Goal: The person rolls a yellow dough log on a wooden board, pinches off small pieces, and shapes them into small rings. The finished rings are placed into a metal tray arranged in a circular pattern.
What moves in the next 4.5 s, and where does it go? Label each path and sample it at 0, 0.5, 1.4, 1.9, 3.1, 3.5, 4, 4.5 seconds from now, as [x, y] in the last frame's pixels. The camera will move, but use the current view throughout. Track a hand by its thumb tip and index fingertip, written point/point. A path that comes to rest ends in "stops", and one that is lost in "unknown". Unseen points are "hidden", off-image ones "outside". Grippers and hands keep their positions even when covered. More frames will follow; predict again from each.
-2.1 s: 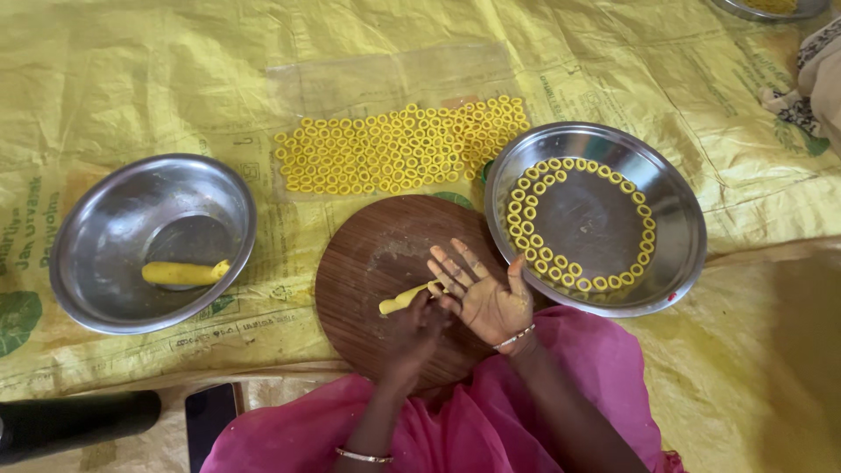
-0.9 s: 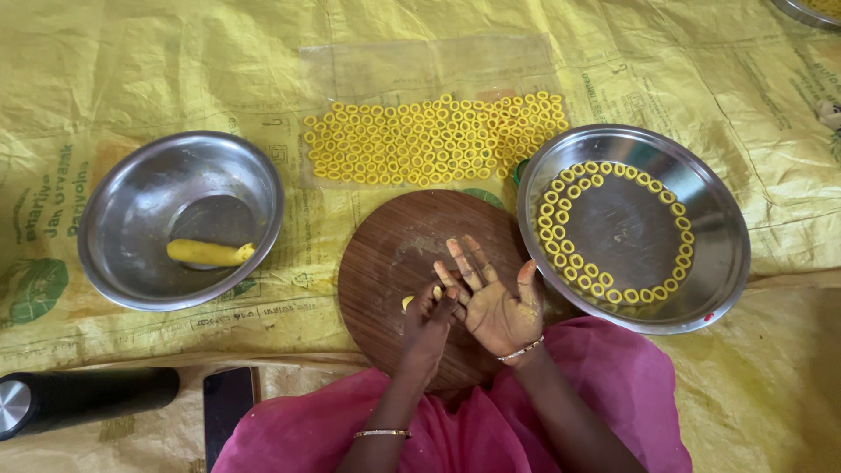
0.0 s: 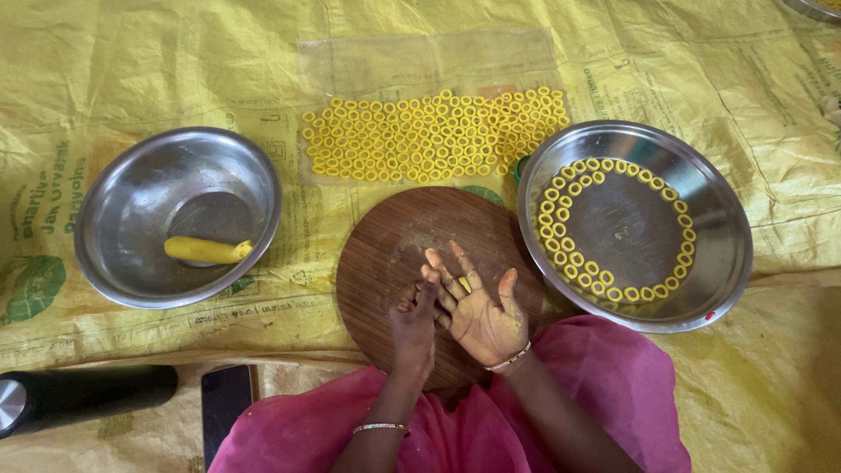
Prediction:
yellow dough log: [463, 284] [463, 284] [463, 284] [410, 270] [391, 268] [371, 294] [397, 250] [396, 294]
left hand: [430, 274]/[440, 291] [438, 282]/[450, 287] [428, 286]/[437, 285] [333, 265]/[344, 255] [328, 259]/[338, 244] [327, 257]/[338, 243] [326, 259]/[338, 245] [315, 268]/[336, 242]
right hand: [513, 270]/[449, 248] [523, 263]/[458, 244] [504, 266]/[455, 247] [397, 290]/[391, 253] [382, 289]/[381, 250] [409, 327]/[404, 293] [378, 265]/[375, 223] [444, 325]/[446, 281]

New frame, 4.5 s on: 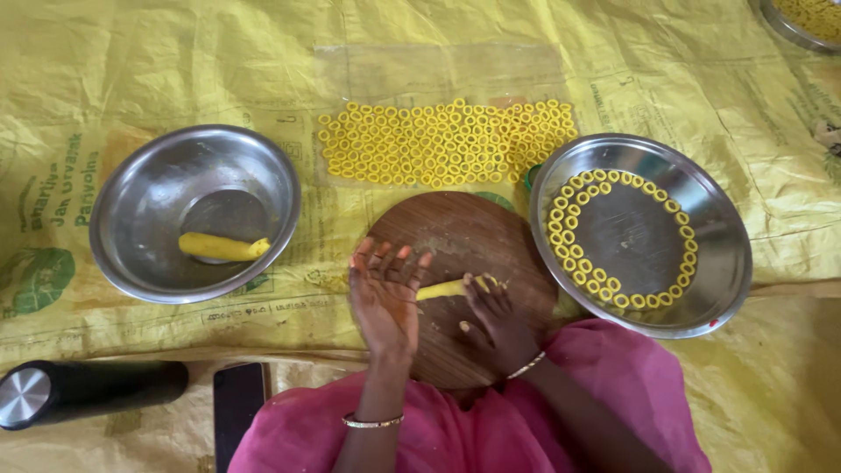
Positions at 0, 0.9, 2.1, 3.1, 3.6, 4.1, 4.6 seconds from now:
short yellow dough piece: hidden hidden hidden hidden hidden [507, 299] [441, 255]
left hand: [353, 261]/[371, 237] [767, 412]/outside [712, 395]/[796, 286] [424, 273]/[415, 256] [455, 319]/[452, 276] [452, 313]/[457, 275] [465, 307]/[434, 265]
right hand: [463, 324]/[467, 281] [461, 308]/[465, 270] [456, 307]/[461, 268] [462, 302]/[461, 269] [464, 301]/[464, 274] [503, 283]/[497, 279] [444, 234]/[430, 231]

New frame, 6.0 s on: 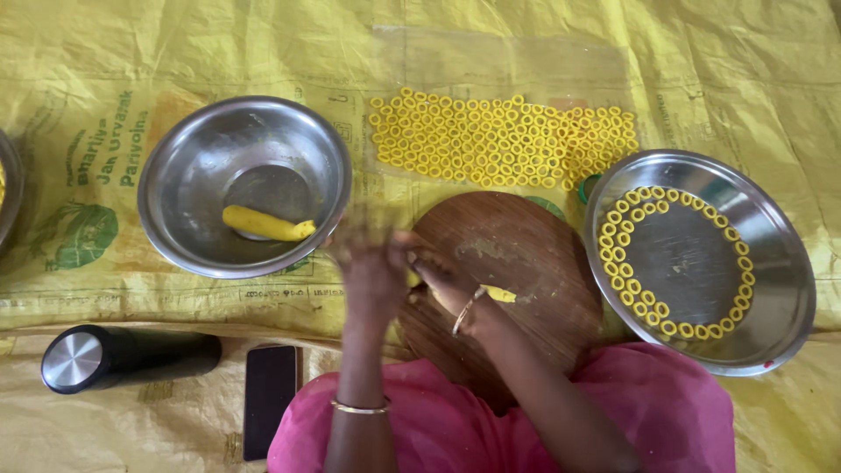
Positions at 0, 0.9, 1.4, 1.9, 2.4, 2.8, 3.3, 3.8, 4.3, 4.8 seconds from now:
short yellow dough piece: [414, 273] [393, 263] [390, 255] [394, 255] [407, 236] [410, 232] [425, 231] [421, 230] [400, 256] [327, 200]
left hand: [398, 239]/[390, 204] [382, 252]/[357, 242] [368, 246]/[371, 238] [381, 243]/[380, 241] [373, 238]/[383, 239] [388, 248]/[388, 239] [346, 246]/[341, 250] [349, 242]/[344, 250] [346, 230]/[306, 219] [335, 233]/[330, 228]
right hand: [415, 250]/[405, 260] [410, 251]/[393, 253] [410, 258]/[400, 241] [394, 252]/[393, 221] [423, 226]/[412, 204] [417, 230]/[418, 200] [444, 223]/[433, 202] [441, 219]/[427, 199] [413, 263]/[398, 226] [345, 196]/[343, 172]

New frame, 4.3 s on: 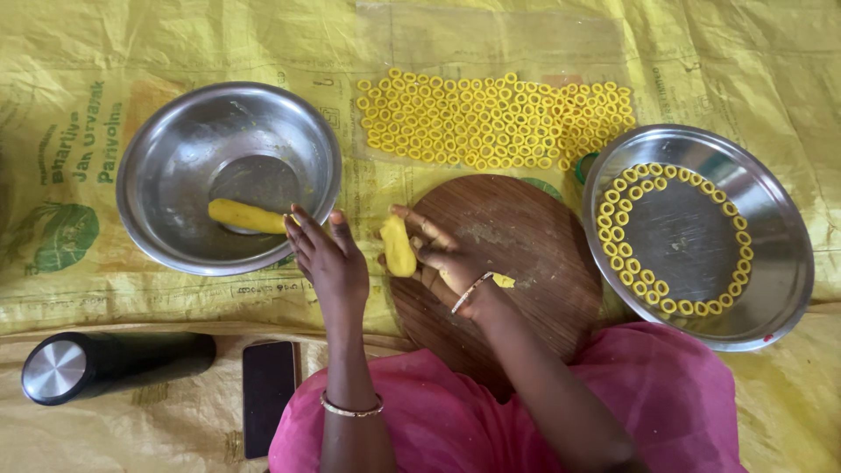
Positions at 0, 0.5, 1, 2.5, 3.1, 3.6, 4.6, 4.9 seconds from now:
yellow dough log: [499, 280] [499, 280] [499, 280] [516, 273] [510, 300] [511, 292] [513, 277] [521, 269]
short yellow dough piece: [398, 246] [319, 188] [225, 159] stops
left hand: [340, 219]/[297, 208] [328, 222]/[323, 217] [341, 228]/[346, 232] [383, 239]/[380, 236] [384, 230]/[383, 246] [401, 241]/[391, 219] [375, 223]/[386, 225] [383, 214]/[389, 230]
right hand: [411, 251]/[393, 213] [337, 183]/[334, 157] [477, 232]/[471, 204] [494, 274]/[502, 239] [475, 339]/[491, 300] [474, 210]/[495, 179] [503, 294]/[491, 257] [479, 316]/[478, 277]

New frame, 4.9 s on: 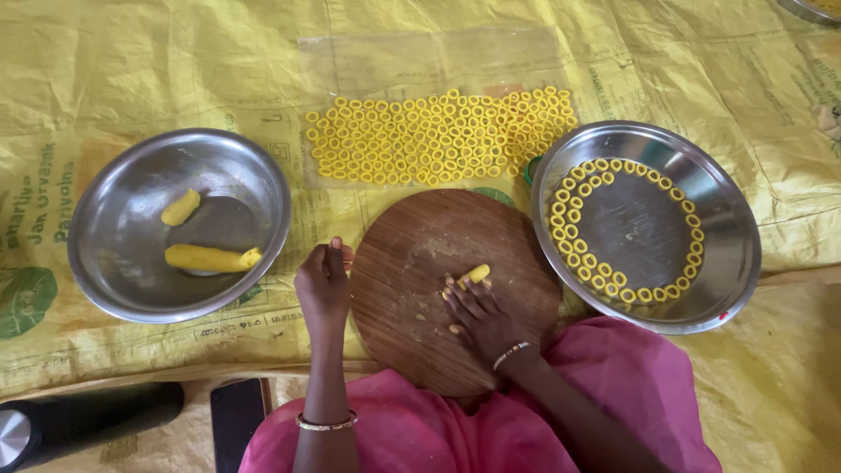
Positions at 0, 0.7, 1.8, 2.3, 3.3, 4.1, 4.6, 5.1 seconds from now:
yellow dough log: [468, 280] [459, 282] [447, 253] [449, 267] [445, 276] [444, 267] stops
right hand: [450, 328]/[444, 290] [451, 327]/[444, 292] [402, 282]/[406, 240] [408, 305]/[408, 265] [412, 322]/[417, 278] [410, 299]/[418, 258] [413, 289]/[418, 250] [416, 288]/[422, 248]

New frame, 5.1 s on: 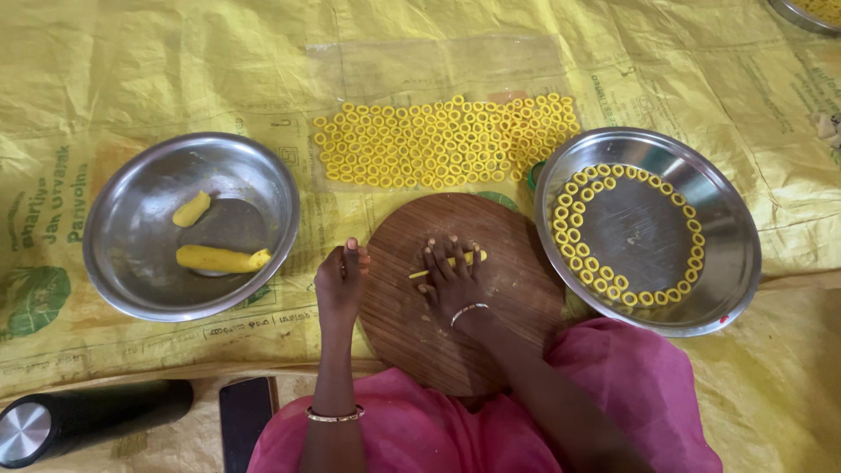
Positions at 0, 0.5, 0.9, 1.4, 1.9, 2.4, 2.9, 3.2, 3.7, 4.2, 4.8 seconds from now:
yellow dough log: [451, 263] [452, 261] [458, 268] [461, 273] [462, 280] [463, 280] [458, 265] [463, 273] [465, 272] [464, 269] [467, 275]
right hand: [423, 288]/[429, 248] [426, 283]/[431, 245] [433, 298]/[441, 259] [441, 313]/[450, 272] [446, 319]/[455, 277] [450, 319]/[457, 278] [458, 275]/[448, 247] [453, 313]/[452, 275] [454, 307]/[462, 270] [455, 302]/[465, 264] [465, 310]/[472, 273]

